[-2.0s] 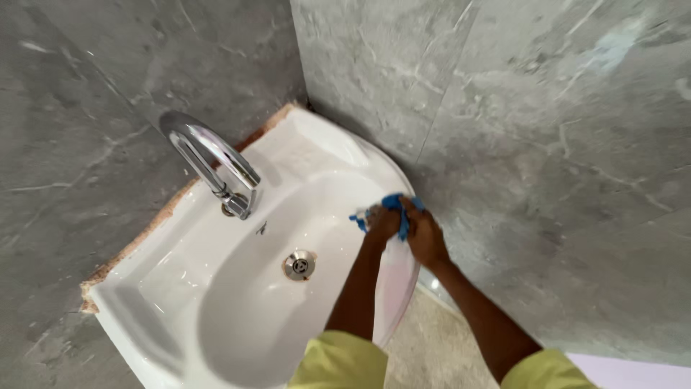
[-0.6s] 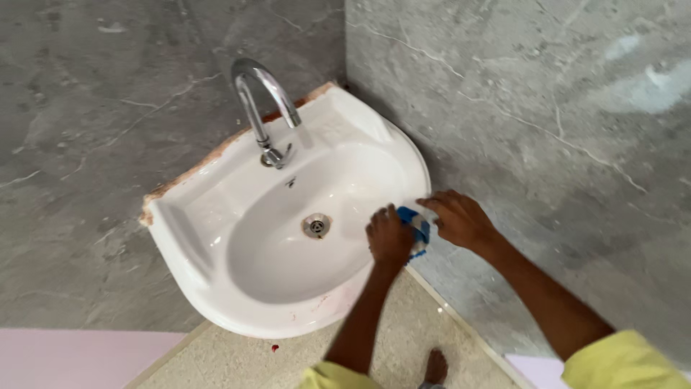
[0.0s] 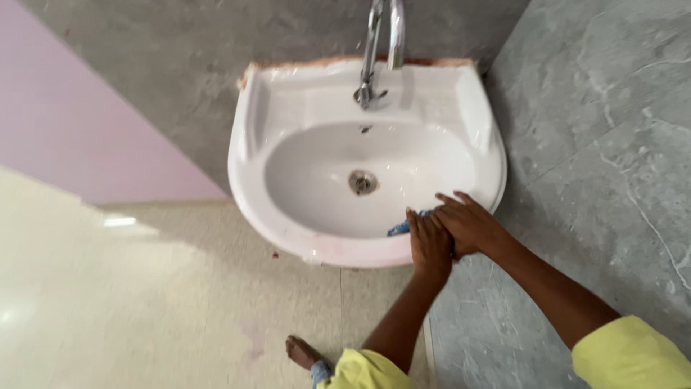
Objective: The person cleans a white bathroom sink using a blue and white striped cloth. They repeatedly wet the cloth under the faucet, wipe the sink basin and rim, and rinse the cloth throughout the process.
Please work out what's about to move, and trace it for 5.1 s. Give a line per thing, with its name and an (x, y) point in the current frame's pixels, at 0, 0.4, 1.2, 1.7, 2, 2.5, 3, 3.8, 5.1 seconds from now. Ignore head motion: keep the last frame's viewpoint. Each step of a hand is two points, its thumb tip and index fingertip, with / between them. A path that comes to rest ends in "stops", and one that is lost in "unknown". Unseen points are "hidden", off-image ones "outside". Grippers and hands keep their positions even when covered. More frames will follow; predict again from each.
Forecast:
blue and white striped cloth: (415, 224) (409, 222) (396, 227) (385, 252) (363, 242) (383, 238) (335, 237) (337, 234) (296, 219)
left hand: (452, 254)/(430, 216) (431, 254)/(415, 224) (400, 257)/(394, 232) (396, 277)/(386, 231) (384, 276)/(375, 244) (395, 258)/(394, 237) (332, 257)/(340, 240) (326, 259)/(339, 239) (291, 227)/(276, 214)
right hand: (453, 257)/(436, 216) (438, 258)/(431, 222) (408, 270)/(412, 234) (400, 283)/(393, 227) (378, 242)/(368, 233) (400, 242)/(388, 227) (347, 244)/(354, 225) (350, 240)/(352, 230) (308, 238)/(304, 217)

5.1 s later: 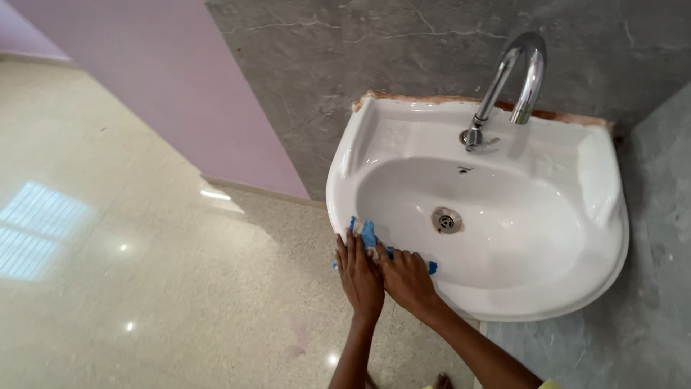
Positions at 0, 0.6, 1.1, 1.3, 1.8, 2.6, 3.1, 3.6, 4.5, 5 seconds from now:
blue and white striped cloth: (375, 244) (392, 240) (407, 247) (403, 249) (412, 269) (454, 264) (424, 255) (426, 278) (392, 266) (409, 268)
left hand: (369, 250)/(358, 234) (388, 239)/(384, 236) (398, 251)/(402, 247) (397, 248)/(393, 244) (407, 270)/(398, 261) (432, 252)/(430, 250) (418, 230)/(428, 225) (380, 202)/(395, 191) (382, 197)/(396, 183) (378, 189)/(390, 172)
right hand: (381, 264)/(382, 243) (393, 254)/(398, 261) (401, 264)/(409, 274) (400, 261)/(408, 271) (413, 278)/(429, 287) (427, 273)/(436, 261) (437, 270)/(445, 254) (409, 279)/(422, 279) (375, 254)/(387, 262) (395, 265)/(405, 269)

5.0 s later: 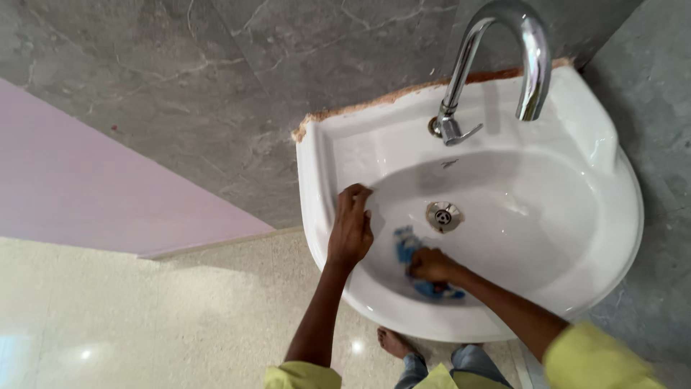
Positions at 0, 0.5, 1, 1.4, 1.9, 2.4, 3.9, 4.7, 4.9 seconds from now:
blue and white striped cloth: (419, 270) (375, 205) (412, 210) (426, 270) (384, 209) (387, 248) (482, 240) (513, 208) (451, 267)
left hand: (364, 215)/(371, 192) (360, 203)/(359, 183) (362, 197)/(361, 176) (363, 198)/(361, 178) (362, 199)/(360, 181) (362, 197)/(360, 180) (362, 210)/(361, 190) stops
right hand: (404, 273)/(414, 271) (378, 192)/(372, 203) (402, 205)/(406, 205) (418, 273)/(422, 267) (396, 188)/(389, 193) (388, 251)/(380, 242) (398, 280)/(392, 262) (475, 231)/(478, 224) (414, 235)/(414, 230)

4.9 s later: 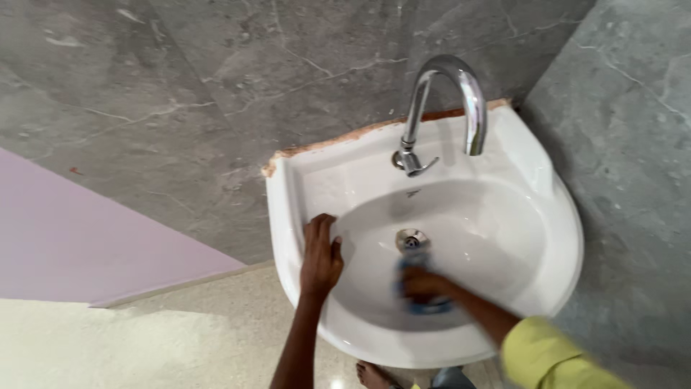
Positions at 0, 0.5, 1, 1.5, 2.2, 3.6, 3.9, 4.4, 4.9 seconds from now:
blue and white striped cloth: (421, 287) (445, 271) (442, 221) (440, 203) (450, 187) (447, 177) (435, 191) (422, 192) (424, 186)
left hand: (335, 236)/(334, 217) (334, 236)/(333, 218) (414, 164)/(408, 151) (418, 162)/(425, 149) (396, 170)/(402, 155) (434, 168)/(426, 163) (436, 169)/(431, 167) (412, 154)/(415, 156) (401, 161)/(398, 165)
right hand: (385, 258)/(385, 253) (428, 283)/(428, 280) (464, 217)/(466, 207) (442, 184)/(450, 174) (445, 166)/(445, 157) (451, 148)/(442, 141) (452, 146)/(445, 141) (447, 179)/(446, 164) (457, 176)/(453, 164)

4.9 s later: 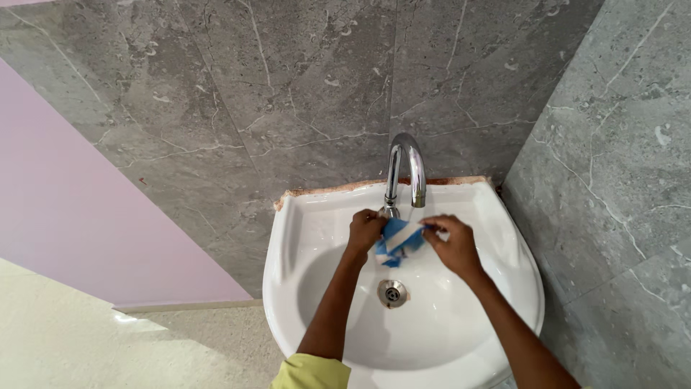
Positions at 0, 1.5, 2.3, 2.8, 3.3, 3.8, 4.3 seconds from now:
blue and white striped cloth: (398, 240) (397, 256) (413, 252) (418, 249) (405, 248) (396, 254) (391, 242)
left hand: (385, 217)/(383, 220) (401, 215)/(403, 211) (401, 215)/(409, 205) (414, 214)/(405, 197) (409, 214)/(406, 186) (398, 210)/(405, 185) (393, 201)/(401, 181)
right hand: (421, 233)/(419, 223) (415, 220)/(407, 214) (421, 221)/(419, 216) (421, 222)/(425, 218) (416, 227)/(413, 213) (403, 242)/(404, 230) (402, 248)/(399, 230)

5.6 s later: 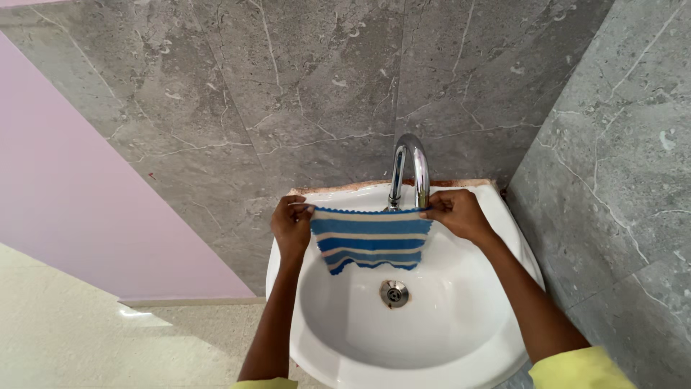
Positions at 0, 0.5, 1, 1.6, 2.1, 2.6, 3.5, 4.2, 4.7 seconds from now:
blue and white striped cloth: (371, 238) (361, 245) (394, 238) (439, 240) (459, 233) (461, 236) (431, 235) (432, 236) (426, 237)
left hand: (310, 208)/(303, 200) (300, 225)/(294, 218) (328, 218)/(321, 208) (384, 199)/(372, 186) (404, 192)/(392, 178) (408, 198)/(402, 177) (410, 194)/(404, 175) (407, 210)/(410, 195) (408, 213)/(406, 203)
right hand: (422, 216)/(425, 210) (414, 214)/(411, 204) (447, 200)/(441, 192) (508, 193)/(512, 185) (529, 198)/(535, 190) (520, 214)/(522, 206) (428, 204)/(430, 201) (431, 196)/(428, 188) (433, 198)/(430, 189)

